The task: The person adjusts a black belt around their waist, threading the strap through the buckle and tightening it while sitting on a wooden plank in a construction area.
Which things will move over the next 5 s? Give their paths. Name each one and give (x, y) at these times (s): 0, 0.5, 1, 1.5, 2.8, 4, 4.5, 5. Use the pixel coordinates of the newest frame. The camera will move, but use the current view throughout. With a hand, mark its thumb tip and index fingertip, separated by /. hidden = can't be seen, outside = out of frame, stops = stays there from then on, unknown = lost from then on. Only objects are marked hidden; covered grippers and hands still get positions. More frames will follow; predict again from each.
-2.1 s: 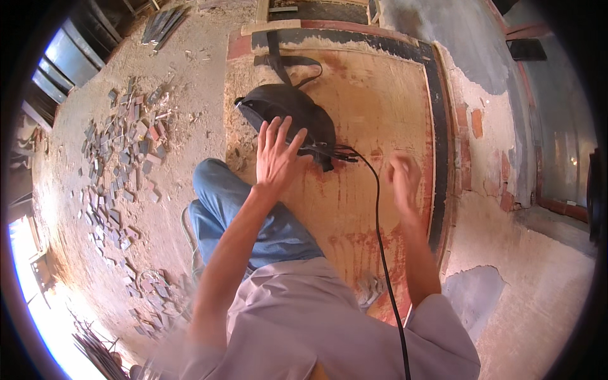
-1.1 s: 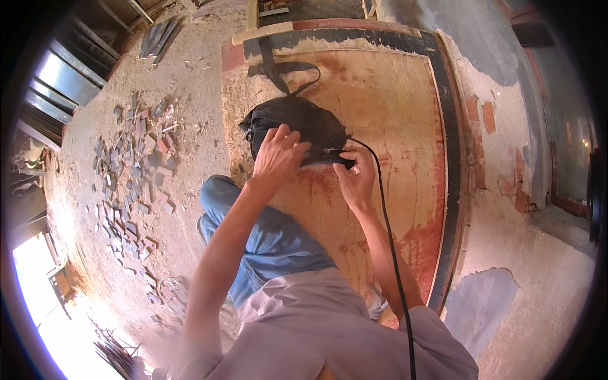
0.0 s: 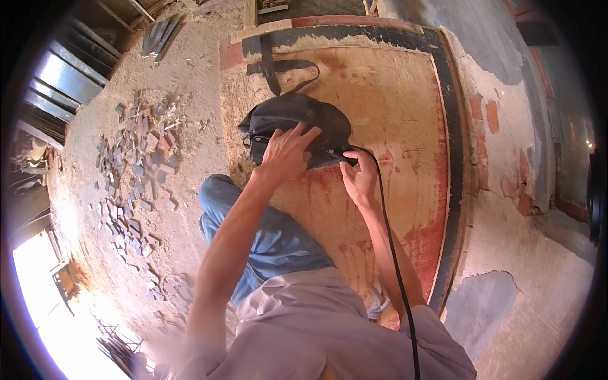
black waist bag with buckle strap: (299, 123) (293, 122) (300, 122) (311, 130) (316, 135) (354, 134) (330, 167) (331, 175)
left hand: (308, 155)/(316, 129) (306, 150)/(311, 122) (320, 146)/(334, 129) (295, 151)/(286, 139) (311, 158)/(308, 150) (304, 156)/(299, 152) (295, 199)/(295, 203) (302, 216)/(300, 221)
right hand: (343, 163)/(347, 156) (345, 156)/(344, 137) (349, 159)/(352, 141) (357, 160)/(361, 141) (373, 165)/(373, 160) (351, 163)/(339, 145) (321, 216)/(320, 201) (315, 224)/(309, 217)

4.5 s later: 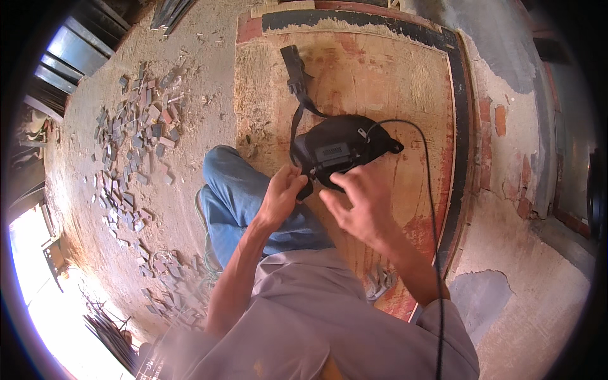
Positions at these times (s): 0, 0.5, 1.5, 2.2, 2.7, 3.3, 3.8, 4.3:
black waist bag with buckle strap: (340, 147) (341, 156) (304, 184) (305, 179) (310, 180) (304, 177) (305, 173) (333, 146)
left hand: (304, 175)/(304, 179) (309, 193)/(306, 198) (247, 214)/(241, 210) (217, 179)/(217, 174) (186, 184)/(181, 155) (197, 183)/(198, 177) (252, 149)/(252, 151) (295, 119)/(282, 87)
right hand: (332, 193)/(334, 177) (323, 201)/(318, 194) (350, 187)/(356, 189) (394, 196)/(396, 194) (311, 109)/(315, 110) (382, 160)/(384, 166) (384, 177)/(393, 154) (322, 165)/(337, 128)

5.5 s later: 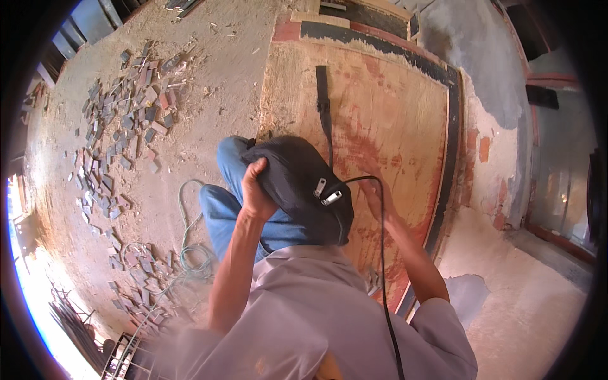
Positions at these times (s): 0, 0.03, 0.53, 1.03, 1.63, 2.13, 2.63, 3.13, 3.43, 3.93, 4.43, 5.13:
black waist bag with buckle strap: (302, 188) (305, 188) (362, 212) (403, 273) (470, 342) (423, 238) (194, 139) (158, 137) (135, 110) (109, 114) (118, 145) (114, 116)
left hand: (261, 158)/(280, 152) (265, 158)/(285, 153) (323, 164)/(335, 169) (224, 235)/(255, 204) (201, 343)/(212, 343) (141, 351)/(155, 358) (104, 223)/(126, 221) (76, 217)/(80, 188) (62, 227)/(69, 198) (59, 228)/(58, 208) (50, 239)/(52, 201) (41, 239)/(62, 205)
right hand: (361, 181)/(360, 173) (364, 173)/(361, 165) (303, 145)/(309, 146) (377, 243)/(358, 231) (373, 327)/(369, 323) (408, 244)/(388, 246) (90, 166)/(110, 193) (80, 152)/(70, 146) (50, 111)/(55, 135) unknown

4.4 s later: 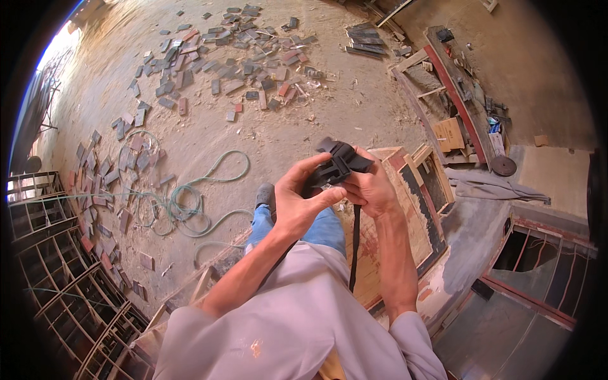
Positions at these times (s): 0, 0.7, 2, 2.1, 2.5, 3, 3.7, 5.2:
black waist bag with buckle strap: (340, 163) (360, 158) (384, 154) (380, 153) (368, 146) (357, 151) (354, 148) (348, 174)
left hand: (341, 190)/(324, 155) (339, 183)/(339, 176) (323, 158)/(316, 146) (326, 157)/(315, 141) (345, 173)/(322, 149) (337, 172)/(323, 140) (310, 158)/(318, 146) (327, 164)/(329, 160)
right hand: (337, 161)/(339, 160) (357, 152)/(359, 158) (402, 140)/(374, 140) (396, 142)/(368, 137) (359, 154)/(358, 131) (349, 160)/(348, 133) (371, 121)/(334, 135) (364, 168)/(370, 182)

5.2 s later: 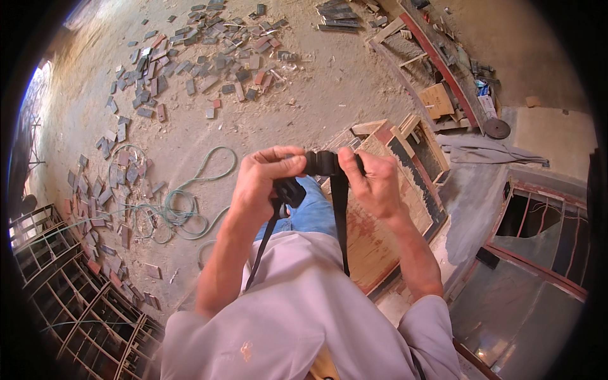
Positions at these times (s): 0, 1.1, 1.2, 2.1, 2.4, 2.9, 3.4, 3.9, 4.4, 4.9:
black waist bag with buckle strap: (323, 164) (296, 182) (296, 187) (294, 216) (298, 225) (304, 255) (310, 253) (310, 252) (310, 247) (304, 250)
left hand: (298, 157)/(301, 151) (294, 196)/(285, 179) (286, 205)/(279, 189) (249, 263)/(233, 254) (265, 261)/(243, 255) (310, 264)/(295, 251) (313, 263)/(300, 253) (315, 263)/(301, 253) (315, 255)/(302, 246) (314, 249)/(294, 238)
right hand: (339, 155)/(349, 168) (305, 174)/(306, 183) (308, 176)/(311, 184) (303, 221)/(315, 231) (305, 233)/(314, 239) (306, 250)/(306, 254) (313, 254)/(310, 250) (309, 251)/(307, 246) (313, 241)/(317, 240) (315, 247)/(310, 238)

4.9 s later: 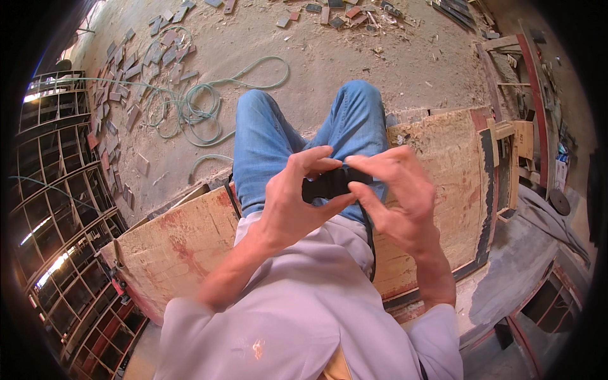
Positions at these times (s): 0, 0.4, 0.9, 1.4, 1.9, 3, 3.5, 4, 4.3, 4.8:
black waist bag with buckle strap: (333, 183) (338, 194) (339, 194) (339, 195) (327, 165) (338, 178) (339, 185) (336, 190) (338, 198) (340, 196)
left hand: (349, 196)/(328, 147) (354, 200)/(347, 158) (354, 211)/(336, 163) (352, 215)/(342, 170) (316, 144)/(323, 139) (317, 166)/(339, 162) (315, 168)/(338, 177) (318, 177)/(348, 178) (322, 183)/(349, 184) (326, 186)/(349, 180)
right hand: (359, 187)/(363, 157) (352, 195)/(353, 178) (360, 192)/(356, 178) (355, 203)/(370, 199) (347, 192)/(356, 150) (357, 173)/(362, 164) (359, 181)/(366, 171) (382, 163)/(386, 139) (365, 185)/(357, 169) (362, 191)/(361, 172)

